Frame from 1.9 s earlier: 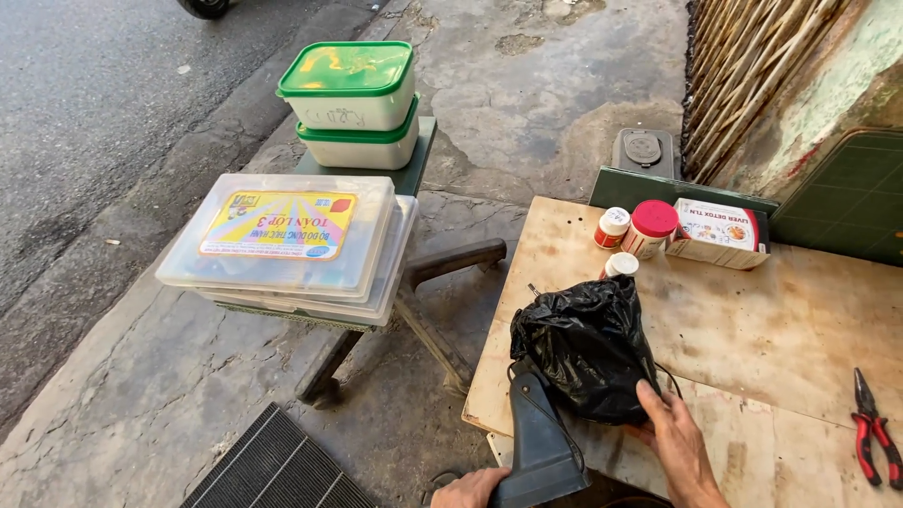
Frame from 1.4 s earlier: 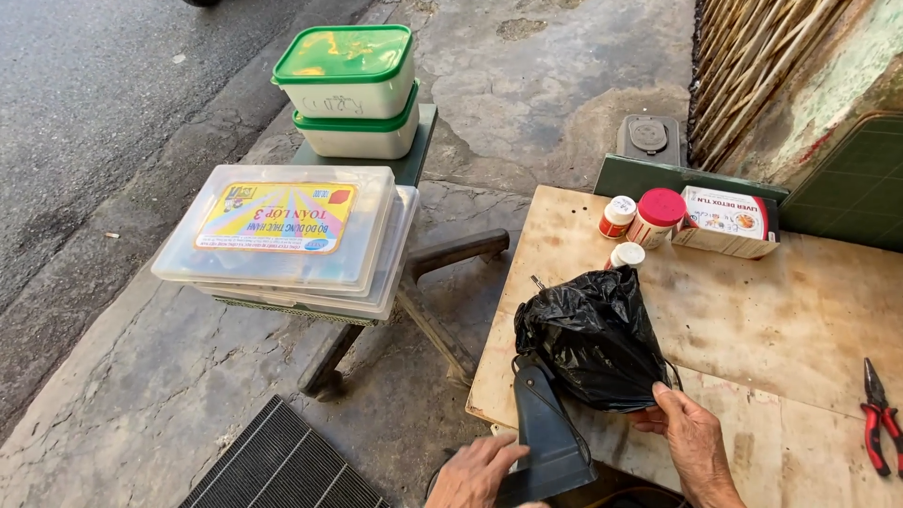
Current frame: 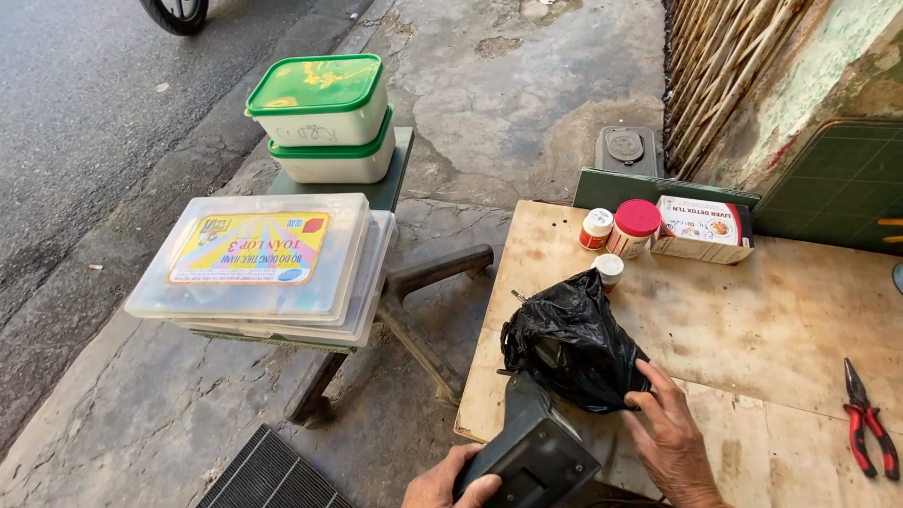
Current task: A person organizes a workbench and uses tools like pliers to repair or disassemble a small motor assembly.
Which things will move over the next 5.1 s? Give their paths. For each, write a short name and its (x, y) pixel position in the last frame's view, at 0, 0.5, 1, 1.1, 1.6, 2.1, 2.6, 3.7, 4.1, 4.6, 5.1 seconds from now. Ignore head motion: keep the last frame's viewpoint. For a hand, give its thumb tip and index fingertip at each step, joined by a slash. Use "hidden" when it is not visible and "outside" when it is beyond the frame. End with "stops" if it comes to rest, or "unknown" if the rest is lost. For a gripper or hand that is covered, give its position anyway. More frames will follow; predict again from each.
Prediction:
black plastic bag: (574, 343) (573, 345) (574, 351) (575, 353) (578, 354) (554, 337) (559, 331) (556, 321) stops
fan motor assembly with dark stand: (533, 430) (534, 429) (531, 414) (533, 416) (529, 406) (526, 398) (526, 398) (526, 386) stops
left hand: (497, 470)/(492, 453) (524, 477)/(509, 493) (505, 349)/(509, 322) (497, 334)/(503, 325) (499, 315)/(514, 309) (497, 293)/(512, 286) (528, 260)/(527, 243) (510, 285)/(514, 286) (491, 277)/(507, 277) (517, 287)/(518, 268) (490, 272)/(496, 277)
right hand: (626, 415)/(626, 403) (645, 398)/(633, 395) (639, 412)/(632, 410) (640, 411)/(644, 413) (645, 395)/(657, 377) (574, 388)/(588, 341) (574, 386)/(588, 344) (566, 367)/(569, 332) (572, 370)/(568, 338) (573, 373)/(568, 339) (573, 377)/(567, 345)

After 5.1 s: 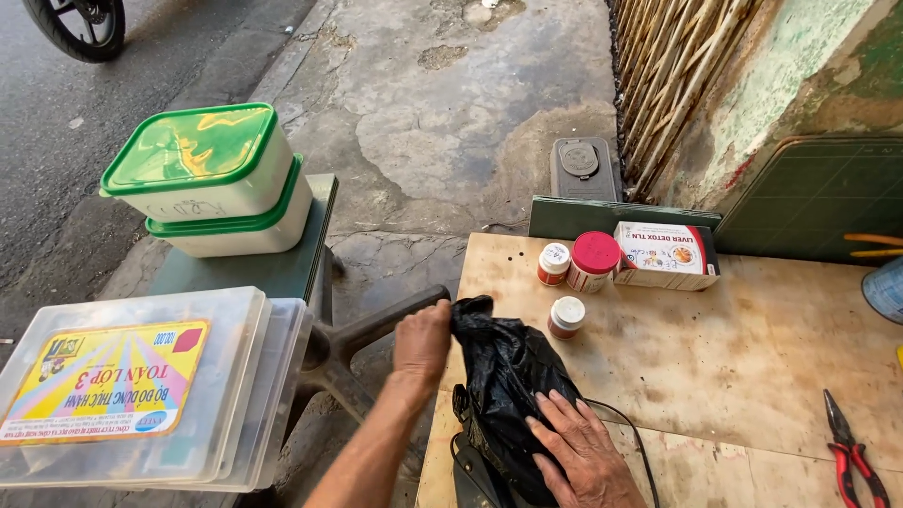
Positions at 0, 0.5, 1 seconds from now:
black plastic bag: (511, 388) (546, 415) (564, 405)
fan motor assembly with dark stand: (477, 477) (499, 485) (504, 458)
left hand: (438, 324)/(445, 329) (510, 352)/(504, 326) (532, 418)/(483, 386)
right hand: (535, 454)/(525, 417) (591, 438)/(590, 431) (591, 490)/(593, 483)

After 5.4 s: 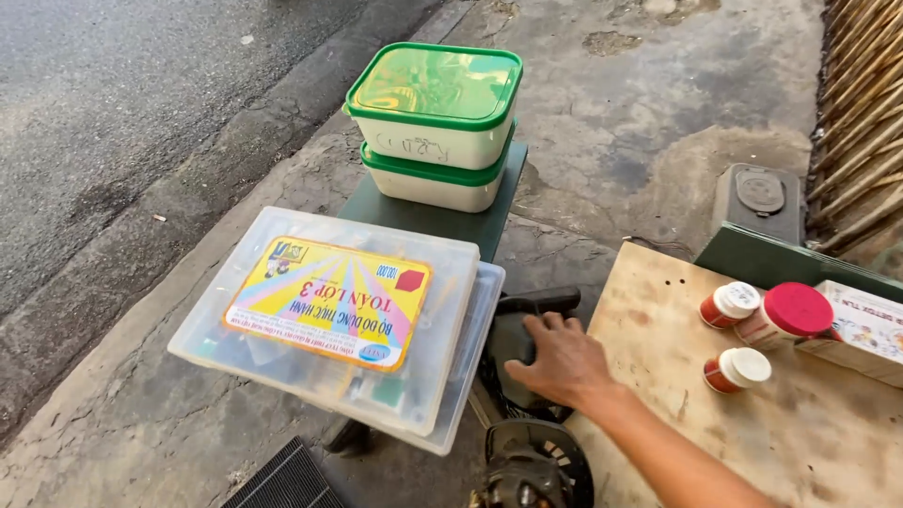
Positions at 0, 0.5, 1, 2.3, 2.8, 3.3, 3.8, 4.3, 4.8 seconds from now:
fan motor assembly with dark stand: hidden hidden (602, 468) (689, 473) (676, 468) (663, 464) (739, 507) stops
dark vented motor cover: (522, 360) (541, 357) stops
right hand: (505, 364)/(524, 317) (491, 347)/(531, 304) outside outside outside outside outside outside outside

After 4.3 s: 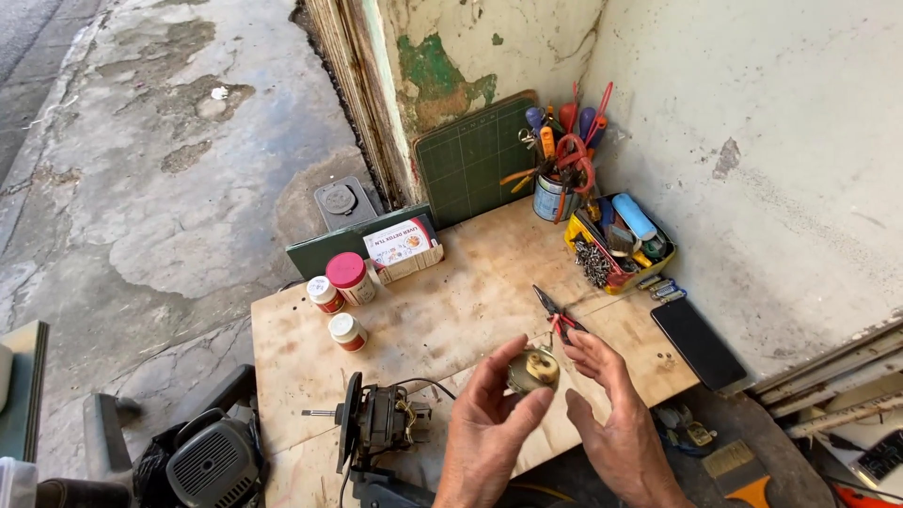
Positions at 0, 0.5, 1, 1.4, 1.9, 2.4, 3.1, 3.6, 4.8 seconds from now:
small round motor with cream cam: (533, 371) (476, 351) (465, 385) stops
small round silver motor with label: hidden (673, 421) (677, 420) (645, 457) (498, 445) (446, 463) (440, 480) (454, 464) (348, 494)
left hand: (546, 393)/(527, 341) (492, 352)/(476, 344) (489, 417)/(448, 386) (584, 476)/(556, 417) (493, 434)/(501, 425) (420, 449)/(451, 448) (405, 452)/(444, 447) (418, 436)/(480, 432) outside/(329, 448)
right hand: (573, 391)/(582, 336) (687, 478)/(685, 476) (675, 429)/(688, 401) (641, 474)/(647, 441) (632, 458)/(617, 454) (690, 455)/(692, 429) (604, 449)/(612, 428) (661, 430)/(669, 423) (421, 462)/(401, 462)

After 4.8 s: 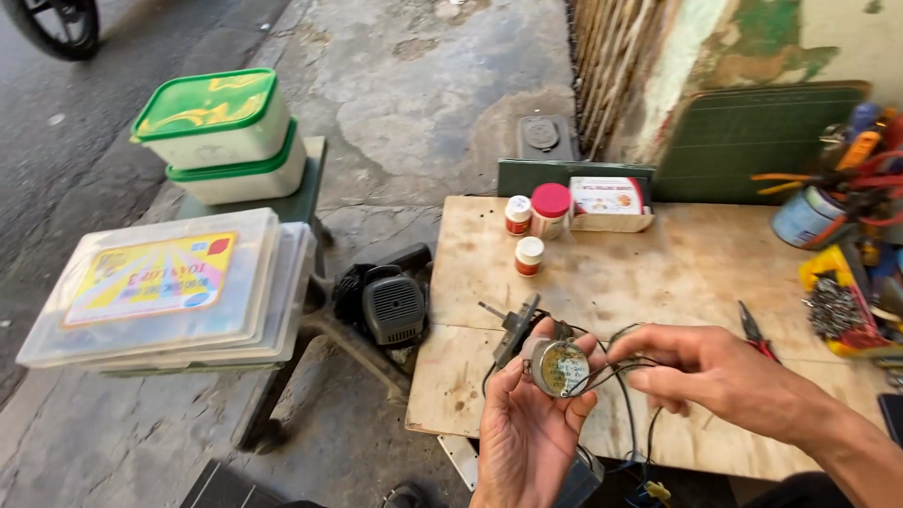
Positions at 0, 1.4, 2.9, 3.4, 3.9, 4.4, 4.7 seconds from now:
small round silver motor with label: (560, 368) (531, 366) stops
left hand: (522, 359)/(552, 325) (497, 351)/(529, 343) (501, 354)/(532, 347) stops
right hand: (631, 378)/(602, 370) (585, 434)/(582, 427) (588, 437)/(588, 437) (588, 438)/(587, 436) (589, 437)/(590, 438) stops

